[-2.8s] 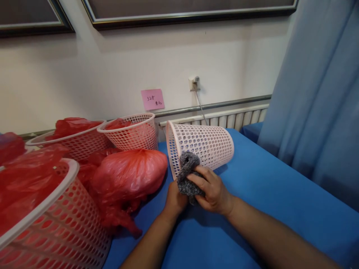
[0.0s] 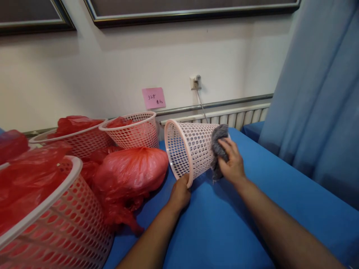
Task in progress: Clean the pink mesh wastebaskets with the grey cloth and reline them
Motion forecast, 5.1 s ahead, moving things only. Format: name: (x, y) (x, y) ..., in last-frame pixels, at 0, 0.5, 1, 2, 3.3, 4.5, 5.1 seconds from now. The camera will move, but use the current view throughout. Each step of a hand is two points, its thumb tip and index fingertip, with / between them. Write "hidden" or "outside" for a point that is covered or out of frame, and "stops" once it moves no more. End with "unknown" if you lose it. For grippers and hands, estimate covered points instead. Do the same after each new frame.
grey cloth: (219, 147) (213, 155) (197, 167) (194, 171) (237, 157) (201, 166) (213, 153)
right hand: (223, 158)/(220, 143) (220, 163)/(214, 151) (207, 180)/(198, 162) (202, 187)/(192, 171) (239, 148)/(241, 137) (210, 181)/(203, 165) (220, 168)/(215, 150)

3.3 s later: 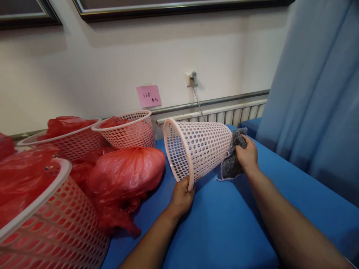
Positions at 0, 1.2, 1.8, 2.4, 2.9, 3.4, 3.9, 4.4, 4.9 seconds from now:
grey cloth: (234, 155) (197, 165) (209, 152) (232, 156) (197, 166) (232, 146) (228, 145) (230, 142) (204, 146)
right hand: (236, 145)/(237, 134) (206, 181)/(198, 165) (217, 167)/(210, 148) (234, 145)/(237, 135) (208, 177)/(199, 164) (235, 142)/(238, 134) (231, 143)/(236, 134) (227, 144)/(234, 129) (212, 163)/(209, 149)

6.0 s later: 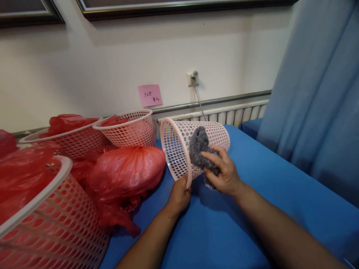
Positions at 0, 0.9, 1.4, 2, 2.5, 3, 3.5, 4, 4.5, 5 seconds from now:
pink mesh wastebasket: (194, 146) (202, 149) (201, 148) (197, 147) (192, 148) (192, 148) (192, 148) (197, 147) stops
grey cloth: (202, 152) (256, 85) (214, 132) (214, 147) (214, 147) (197, 165) (220, 141) (207, 155) (204, 165) (235, 139)
left hand: (193, 183)/(201, 172) (200, 184)/(206, 175) (198, 182)/(203, 174) (199, 178)/(198, 165) (193, 176)/(195, 167) unknown
right hand: (210, 165)/(205, 150) (256, 92)/(268, 87) (216, 146)/(215, 131) (211, 161)/(211, 150) (214, 158)/(212, 146) (200, 182)/(193, 167) (220, 156)/(218, 142) (213, 169)/(208, 157) (208, 182)/(200, 166) (230, 148)/(230, 138)

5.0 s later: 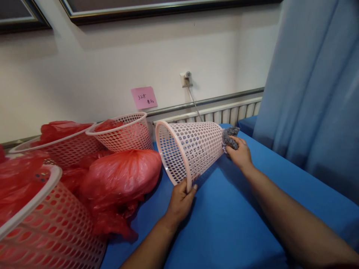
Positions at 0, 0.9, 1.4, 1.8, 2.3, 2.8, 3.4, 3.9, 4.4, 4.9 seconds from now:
grey cloth: (230, 138) (228, 138) (200, 163) (222, 140) (208, 151) (198, 167) (233, 137) (197, 170) (210, 149) (219, 141)
left hand: (197, 185)/(199, 175) (200, 191)/(203, 180) (195, 184)/(197, 174) (199, 191)/(203, 181) (193, 184)/(196, 176) (199, 187)/(203, 181) (202, 191)/(204, 180) (196, 186)/(198, 178) (197, 190)/(203, 179) (193, 184)/(195, 176)
right hand: (225, 148)/(225, 138) (225, 148)/(225, 137) (207, 177)/(200, 163) (222, 153)/(220, 141) (214, 167)/(208, 155) (205, 184)/(195, 168) (230, 145)/(229, 136) (207, 185)/(196, 172) (215, 165)/(214, 143) (222, 156)/(219, 140)

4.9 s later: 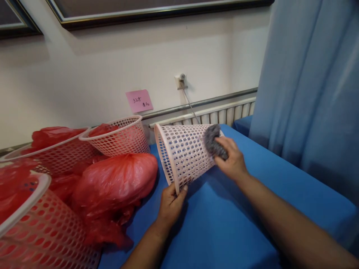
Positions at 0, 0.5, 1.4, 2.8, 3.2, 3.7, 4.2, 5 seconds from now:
grey cloth: (214, 143) (191, 178) (192, 178) (210, 148) (195, 173) (201, 163) (218, 145) (199, 166)
right hand: (217, 157)/(214, 141) (199, 198)/(184, 184) (199, 199)/(184, 187) (215, 163)/(209, 147) (205, 185)/(194, 174) (209, 177)/(200, 161) (221, 156)/(216, 145) (209, 180)/(198, 168)

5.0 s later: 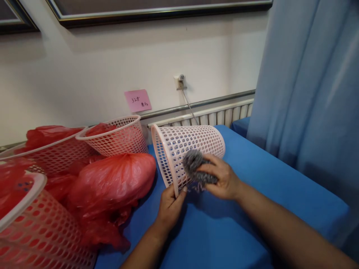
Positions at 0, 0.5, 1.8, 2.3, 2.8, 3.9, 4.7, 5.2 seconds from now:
pink mesh wastebasket: (187, 153) (185, 154) (188, 154) (188, 154) (193, 153) (179, 145) (172, 143) (172, 143)
grey cloth: (197, 167) (197, 173) (230, 146) (229, 151) (233, 152) hidden (206, 168) (204, 169)
left hand: (187, 188)/(190, 182) (197, 198)/(204, 186) (193, 191)/(200, 180) (176, 183)/(175, 175) (161, 141)/(162, 129) (195, 163)/(191, 142) (188, 163)/(184, 143) (187, 161)/(184, 142)
right hand: (207, 180)/(196, 169) (202, 189)/(192, 171) (230, 145)/(229, 137) (230, 146)/(230, 139) (232, 147)/(229, 142) unknown

